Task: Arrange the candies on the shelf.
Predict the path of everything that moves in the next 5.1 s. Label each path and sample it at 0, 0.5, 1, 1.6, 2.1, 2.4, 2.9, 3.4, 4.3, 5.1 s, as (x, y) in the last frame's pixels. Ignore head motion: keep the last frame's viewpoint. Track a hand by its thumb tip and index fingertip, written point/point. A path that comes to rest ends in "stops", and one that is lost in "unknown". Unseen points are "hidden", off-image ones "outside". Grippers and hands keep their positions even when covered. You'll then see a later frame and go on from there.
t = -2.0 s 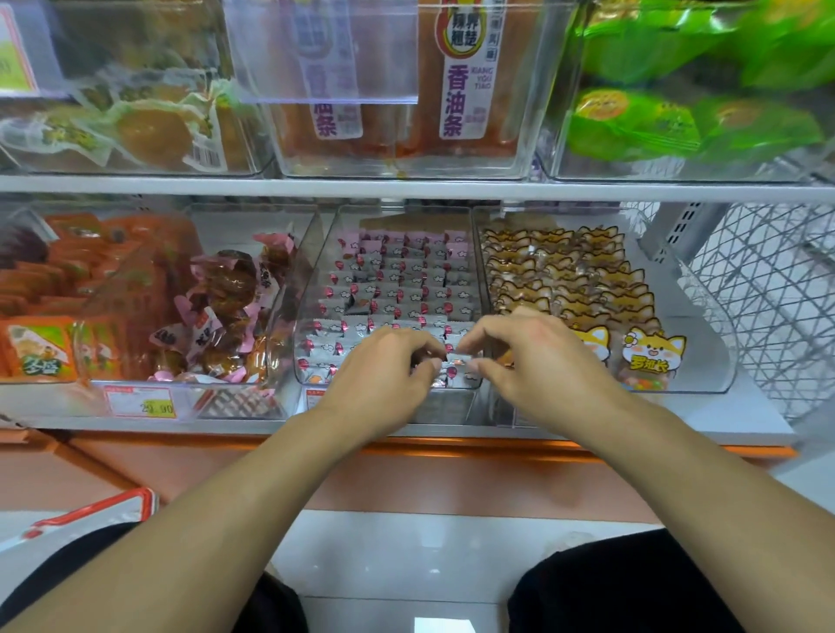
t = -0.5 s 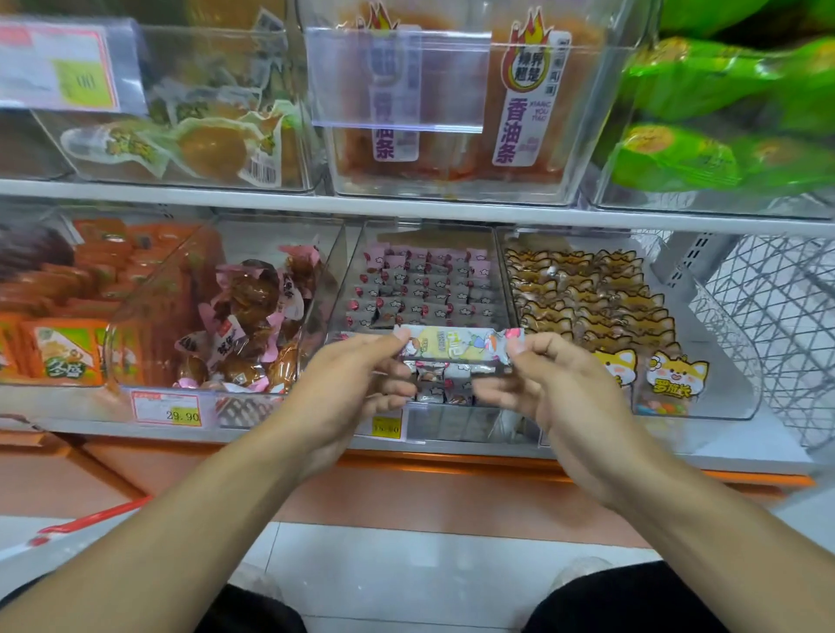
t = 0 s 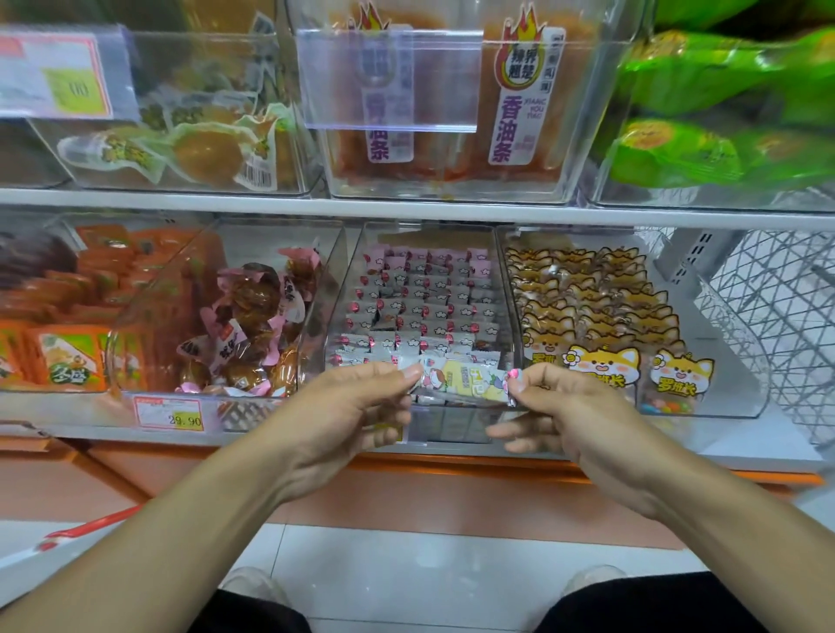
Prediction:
silver cartoon-wrapped candy bar: (465, 381) (461, 363) (463, 374) (453, 412) (459, 397) (473, 379) (498, 353) (491, 364) hidden hidden
left hand: (425, 375)/(416, 387) (403, 359)/(396, 374) (411, 366)/(404, 375) (437, 431)/(428, 372) (429, 385)/(425, 379) (439, 385)/(427, 365) (450, 360)/(454, 337) (452, 365)/(453, 347) (423, 296)/(428, 301) (411, 340)/(404, 330)
right hand: (504, 382)/(510, 396) (519, 366)/(528, 376) (501, 380)/(484, 368) (490, 430)/(461, 408) (485, 428)/(486, 379) (500, 377)/(503, 345) (497, 355)/(499, 332) (481, 362)/(475, 340) (485, 344)/(470, 304) (488, 306)/(478, 314)

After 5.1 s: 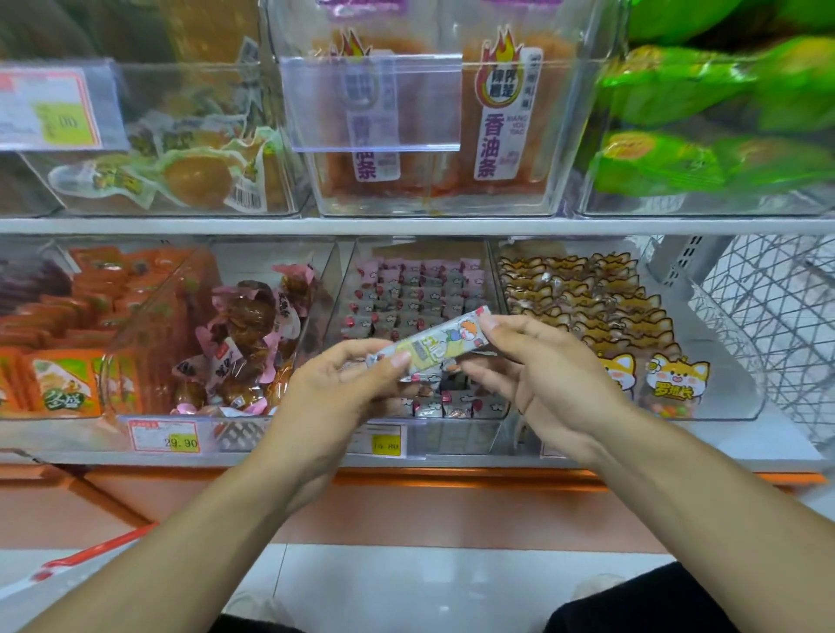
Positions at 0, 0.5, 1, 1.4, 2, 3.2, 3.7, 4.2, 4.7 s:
silver cartoon-wrapped candy bar: (436, 345) (428, 342) (428, 353) (440, 357) (437, 368) hidden hidden hidden hidden
left hand: (405, 355)/(398, 344) (367, 338)/(363, 352) (364, 328)/(377, 348) (393, 359)/(396, 351) (398, 362)/(396, 345) (438, 392)/(420, 347) (429, 398)/(405, 332) (377, 347)/(388, 342) (381, 356)/(381, 349)
right hand: (481, 318)/(471, 326) (486, 327)/(475, 332) (465, 359)/(481, 345) (456, 384)/(464, 333) (464, 360)/(455, 333) (441, 371)/(440, 360) (445, 317)/(451, 323) (486, 339)/(469, 335) (469, 336)/(461, 349)

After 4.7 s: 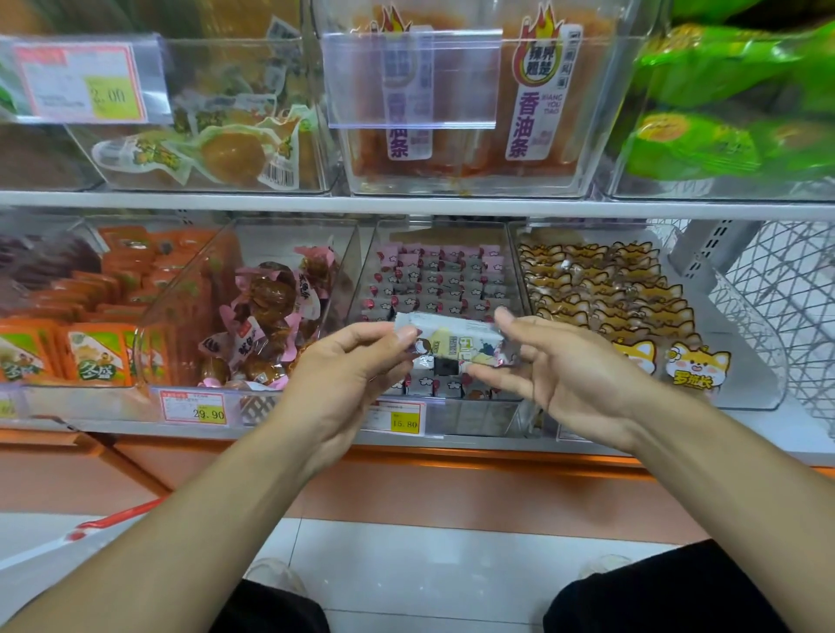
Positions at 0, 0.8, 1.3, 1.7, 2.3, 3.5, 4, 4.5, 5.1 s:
silver cartoon-wrapped candy bar: hidden hidden hidden hidden hidden (414, 319) (415, 337) (410, 346) (432, 318)
left hand: (407, 334)/(406, 327) (436, 378)/(421, 330) (432, 353)/(409, 322) (449, 398)/(417, 329) (436, 414)/(414, 339) (351, 323)/(360, 333) (369, 328)/(384, 330) (393, 352)/(380, 323) (434, 416)/(402, 337)
right hand: (493, 317)/(483, 330) (479, 329)/(460, 338) (473, 339)/(483, 313) (455, 333)/(465, 311) (411, 348)/(414, 331) (454, 302)/(443, 312) (452, 363)/(435, 322) (440, 339)/(428, 329) (439, 315)/(446, 285)

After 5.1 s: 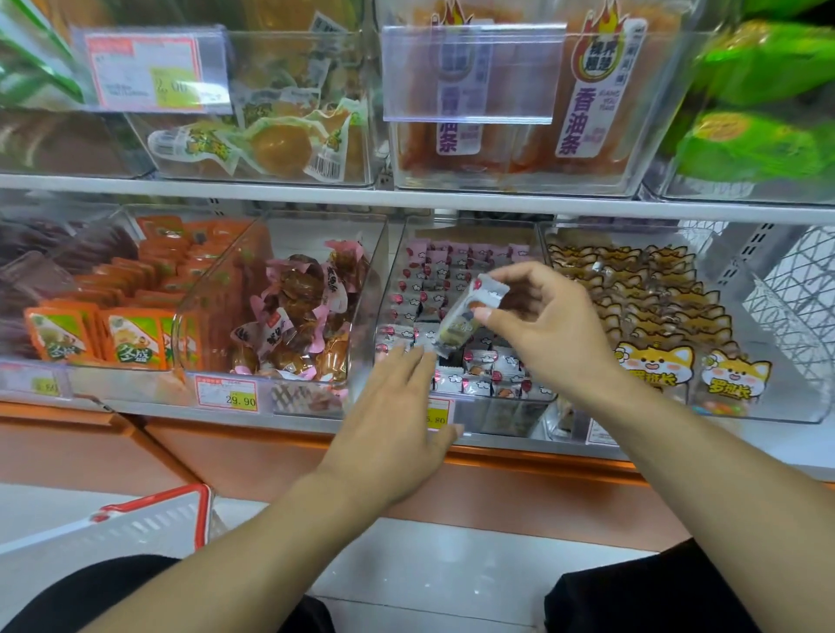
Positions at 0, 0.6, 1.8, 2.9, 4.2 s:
silver cartoon-wrapped candy bar: hidden hidden (467, 326) (460, 336) (395, 356)
left hand: (464, 413)/(434, 333) (452, 418)/(436, 358) (403, 324)/(412, 329) (442, 368)/(435, 323) (440, 412)/(429, 363)
right hand: (474, 312)/(484, 282) (421, 343)/(424, 333) (518, 295)/(504, 307) (496, 320)/(484, 322) (395, 341)/(394, 346)

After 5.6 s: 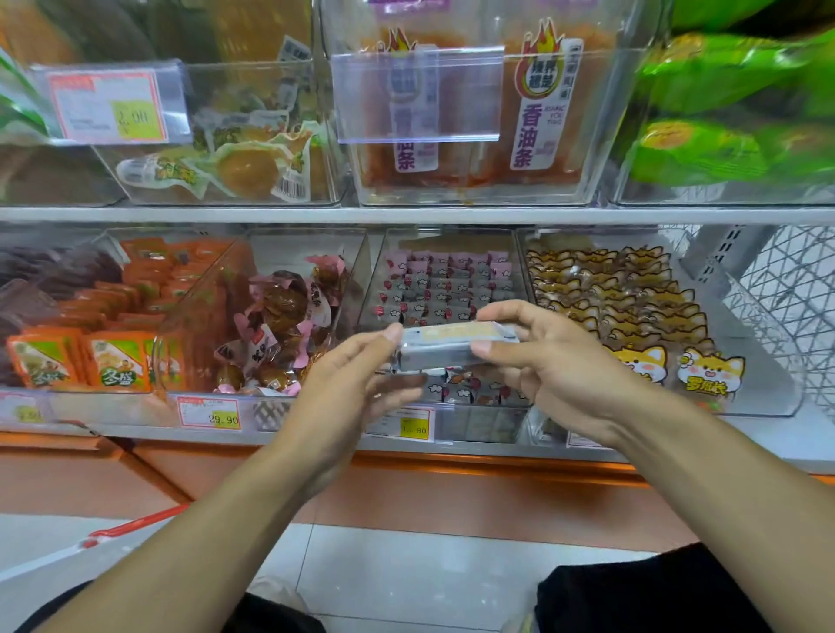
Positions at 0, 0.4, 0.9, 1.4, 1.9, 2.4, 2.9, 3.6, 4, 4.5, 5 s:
silver cartoon-wrapped candy bar: (451, 345) (433, 349) (445, 309) (385, 336) (378, 347) (373, 348) hidden hidden hidden hidden hidden
silver cartoon-wrapped candy bar: hidden hidden hidden hidden hidden hidden (424, 280) (429, 338) (423, 353) (414, 357) (436, 324)
left hand: (404, 327)/(417, 334) (419, 368)/(405, 337) (403, 376)/(381, 331) (404, 413)/(385, 374) (401, 404)/(384, 367) (415, 411)/(384, 341) (410, 410)/(389, 343) (379, 333)/(394, 330) (385, 325)/(406, 340) (398, 381)/(392, 345) (393, 371)/(372, 335)
right hand: (476, 350)/(473, 322) (466, 341)/(462, 324) (456, 312)/(474, 289) (383, 332)/(388, 294) (375, 361)/(369, 327) (381, 346)/(381, 339) (449, 244)/(450, 255) (476, 325)/(465, 328) (458, 346)/(441, 337) (443, 331)/(425, 351) (449, 322)/(447, 302)

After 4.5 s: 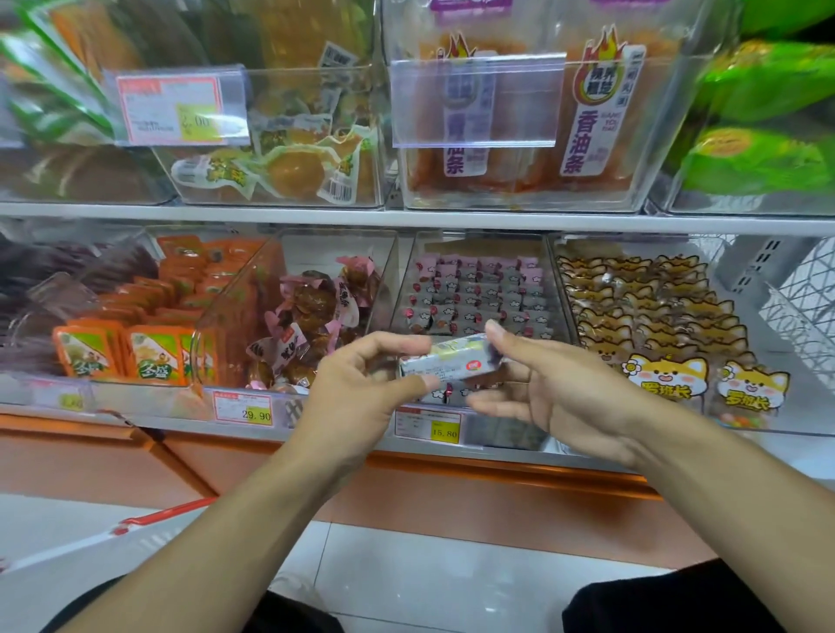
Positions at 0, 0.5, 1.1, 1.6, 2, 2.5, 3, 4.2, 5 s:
silver cartoon-wrapped candy bar: (451, 360) (473, 329) (426, 332) (409, 363) hidden hidden hidden hidden hidden
silver cartoon-wrapped candy bar: hidden hidden hidden hidden hidden (469, 318) (464, 347) (468, 341) (485, 343)
left hand: (435, 384)/(430, 348) (428, 374)/(406, 337) (449, 418)/(415, 354) (442, 418)/(413, 360) (442, 414)/(420, 342) (436, 374)/(412, 327) (424, 345)/(434, 352) (435, 348)/(420, 339) (428, 345)/(435, 341)
right hand: (483, 335)/(461, 354) (486, 326)/(485, 307) (432, 292)/(448, 271) (409, 354)/(409, 352) (433, 343)/(436, 340) (517, 280)/(515, 286) (514, 336)/(498, 337) (522, 327)/(506, 326) (518, 325)/(505, 336)

